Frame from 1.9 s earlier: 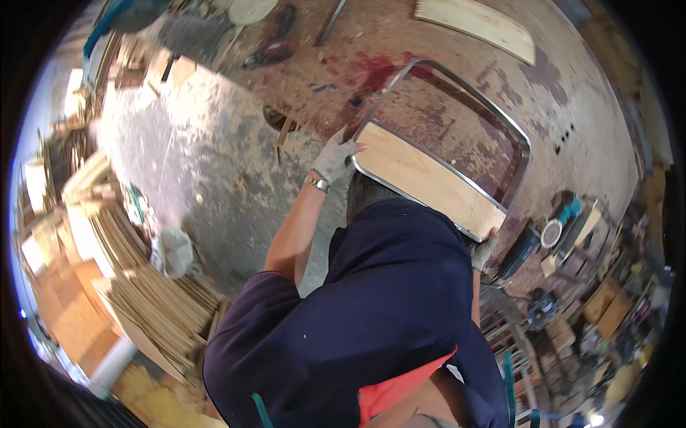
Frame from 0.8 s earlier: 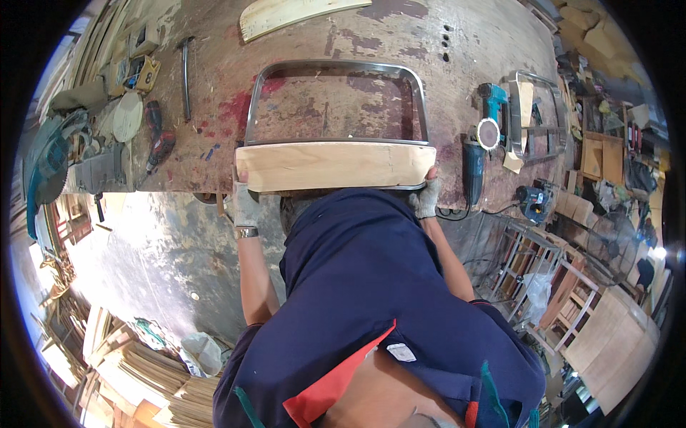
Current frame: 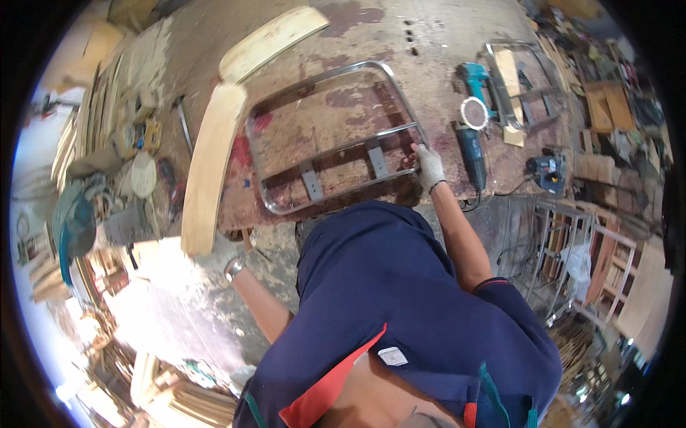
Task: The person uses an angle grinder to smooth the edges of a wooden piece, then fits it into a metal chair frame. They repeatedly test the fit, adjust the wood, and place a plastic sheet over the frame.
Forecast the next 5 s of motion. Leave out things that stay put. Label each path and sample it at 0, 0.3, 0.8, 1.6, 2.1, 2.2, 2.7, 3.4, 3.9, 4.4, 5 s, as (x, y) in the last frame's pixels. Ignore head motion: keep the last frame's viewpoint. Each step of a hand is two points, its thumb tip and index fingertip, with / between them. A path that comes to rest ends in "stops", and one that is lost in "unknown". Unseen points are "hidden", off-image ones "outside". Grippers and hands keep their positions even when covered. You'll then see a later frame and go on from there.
plain curved plywood slat: (210, 166) (221, 185) (225, 184) (315, 177) (320, 174) (318, 174) (314, 168) (312, 165) (311, 166) (315, 166) (296, 157)
claw hammer with black grip: hidden hidden hidden hidden hidden hidden hidden hidden hidden (382, 216) (365, 203)
left hand: (197, 233)/(189, 230) (205, 255)/(208, 239) (209, 262)/(212, 244) (236, 214)/(248, 203) (282, 182)/(250, 172) (313, 187)/(284, 157) (316, 192)/(309, 153) (313, 189)/(305, 151) (312, 190)/(305, 152) (309, 184)/(308, 154) (289, 173)/(287, 150)
right hand: (414, 144)/(414, 148) (414, 148)/(411, 149) (419, 147)/(419, 152) (422, 135)/(428, 153) (416, 201)/(417, 212) (403, 223)/(411, 229) (357, 188)/(354, 183) (344, 189)/(341, 185) (373, 187)/(375, 185) (379, 212)/(383, 210) (365, 205)/(368, 198)

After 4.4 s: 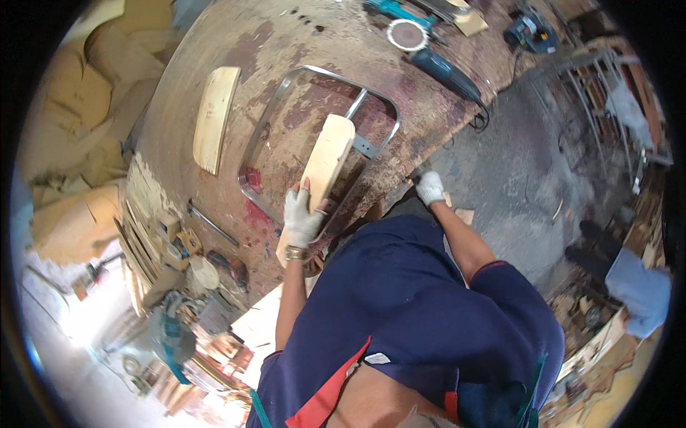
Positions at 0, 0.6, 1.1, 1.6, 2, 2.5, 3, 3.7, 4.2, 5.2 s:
rounded rectangular metal chair frame: (317, 150) (317, 150) (284, 135) (290, 135) stops
plain curved plywood slat: (318, 184) (292, 192) (296, 208) (360, 175) (362, 172) (361, 172) (355, 176) (340, 169) (361, 166) (377, 133)
curved plywood slat with writing: hidden (296, 195) (302, 207) (370, 174) (370, 171) (368, 172) (363, 177) (352, 175) (372, 172) (397, 141)
claw hammer with black grip: (418, 180) (384, 185) (360, 154) (462, 120) (449, 122) (443, 121) (429, 125) (408, 122) (433, 129) (400, 155)
left hand: (324, 202)/(305, 179) (297, 207)/(282, 191) (305, 226)/(290, 213) (372, 182)/(363, 170) (371, 179)/(362, 167) (370, 179)/(361, 168) (365, 187)/(353, 176) (340, 208)/(320, 203) (350, 209)/(337, 197) (375, 178)/(349, 171)
right hand: (413, 179)/(416, 175) (384, 188)/(385, 178) (352, 158)/(357, 156) (444, 112)/(437, 107) (436, 121)/(438, 109) (432, 121)/(436, 106) (420, 124)/(422, 113) (398, 121)/(400, 124) (417, 128)/(426, 132) (388, 156)/(399, 166)

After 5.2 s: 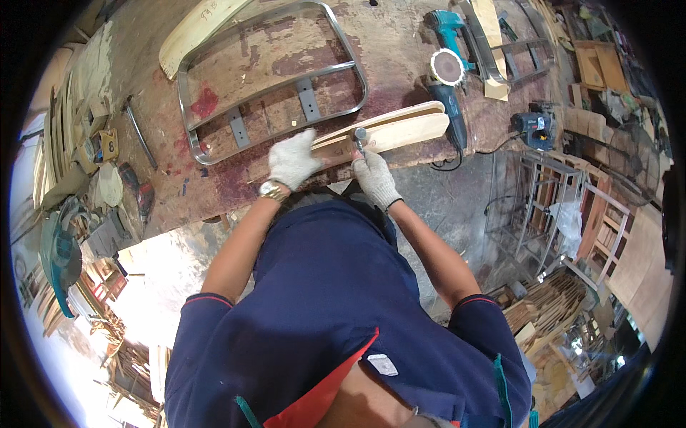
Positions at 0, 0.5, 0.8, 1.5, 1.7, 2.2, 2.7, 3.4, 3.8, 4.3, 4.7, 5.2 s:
plain curved plywood slat: (359, 126) (351, 124) (341, 129) (177, 187) (205, 177) (200, 153) (194, 157) (183, 166) stops
curved plywood slat with writing: (368, 140) (359, 151) (349, 144) (349, 144) (349, 144) (349, 144) (349, 144) (349, 144) (357, 141) (330, 154) (349, 140) (334, 144)
claw hammer with black grip: (364, 155) (347, 162) (377, 157) (321, 141) (278, 159) (197, 178) (218, 191) (257, 164) (421, 111) (440, 152) (440, 150) (397, 150)
left hand: (329, 163)/(307, 143) (297, 161)/(284, 146) (281, 155)/(268, 156) (196, 237)/(209, 232) (219, 230)/(229, 225) (215, 194)/(216, 207) (213, 197)/(207, 215) (242, 189)/(216, 187) (316, 179)/(314, 139) (278, 171)/(277, 169) (331, 168)/(320, 133) unknown
right hand: (354, 151)/(357, 164) (337, 163)/(339, 154) (367, 154)/(368, 156) (335, 161)/(331, 155) (308, 169)/(306, 157) (224, 176)/(227, 166) (242, 183)/(240, 171) (278, 165)/(280, 153) (418, 120)/(421, 119) (427, 162)/(425, 167) (422, 159)/(427, 156) (394, 162)/(402, 162)

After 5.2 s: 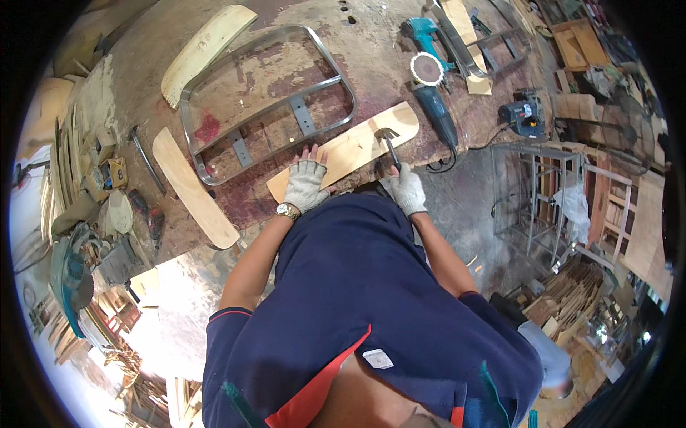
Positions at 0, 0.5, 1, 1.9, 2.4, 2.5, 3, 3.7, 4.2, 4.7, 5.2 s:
curved plywood slat with writing: (332, 157) (316, 162) (193, 203) (293, 121) (276, 133) stops
claw hammer with black grip: (393, 157) (422, 141) (413, 131) (408, 132) stops
combination square with steel ruler: (480, 26) (480, 26) (480, 26) (480, 26) (480, 26) (480, 26) (480, 26) hidden hidden hidden (408, 11)
right hand: (392, 170)/(400, 169) (411, 149)/(416, 149) (413, 143)/(424, 136) (380, 82)/(374, 86) (358, 105)/(366, 96) (362, 108)/(370, 98) (444, 102)/(448, 97) (479, 20)/(488, 28) (474, 18)/(484, 26) (525, 1)/(541, 13) (391, 23)/(389, 13)

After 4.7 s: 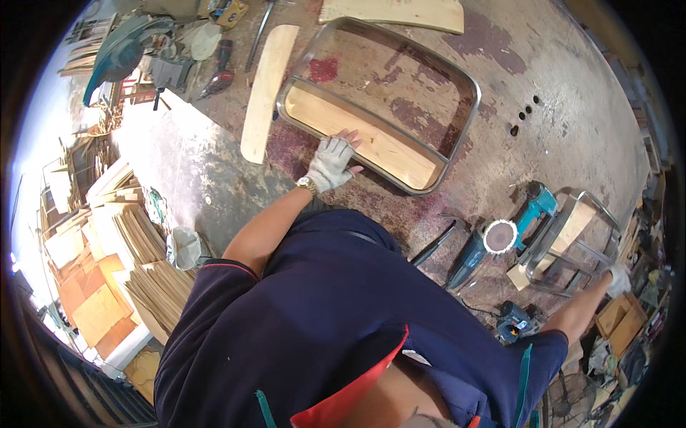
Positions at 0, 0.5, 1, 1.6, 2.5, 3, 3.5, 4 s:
combination square with steel ruler: hidden (545, 203) (366, 171) (361, 179) (410, 189) (418, 196) (417, 200) (418, 204)
left hand: (357, 169)/(357, 140) (443, 221)/(459, 185) (366, 156)/(380, 154) (350, 186)/(368, 191) (326, 196)/(323, 190) (322, 194)/(316, 191) (317, 202)/(319, 195) (312, 204)/(318, 195)
right hand: (627, 269)/(623, 289) (524, 195)/(536, 184) (316, 217)/(319, 219) (373, 186)/(384, 185) (414, 191)/(429, 201) (418, 194)/(433, 205) stops

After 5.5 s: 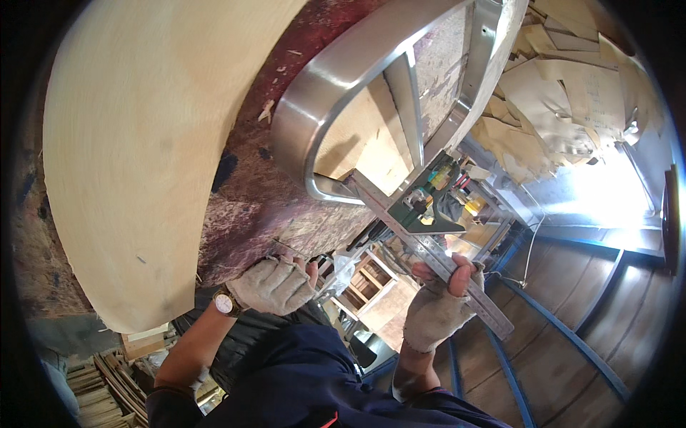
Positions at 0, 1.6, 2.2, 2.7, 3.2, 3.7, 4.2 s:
combination square with steel ruler: (423, 238) (449, 229) (473, 212) (460, 211) (432, 223) (423, 230) (421, 236)
left hand: (302, 276)/(310, 266) (320, 278)/(320, 270) (332, 265)/(327, 258) (326, 248)/(320, 252) (299, 238)/(303, 234) (304, 259)/(311, 245) (302, 269)/(310, 258)
right hand: (468, 271)/(453, 257) (482, 264)/(470, 248) (508, 241)/(494, 227) (490, 231)/(478, 217) (458, 226)/(435, 213) (460, 247)/(440, 237) (463, 260)/(446, 247)

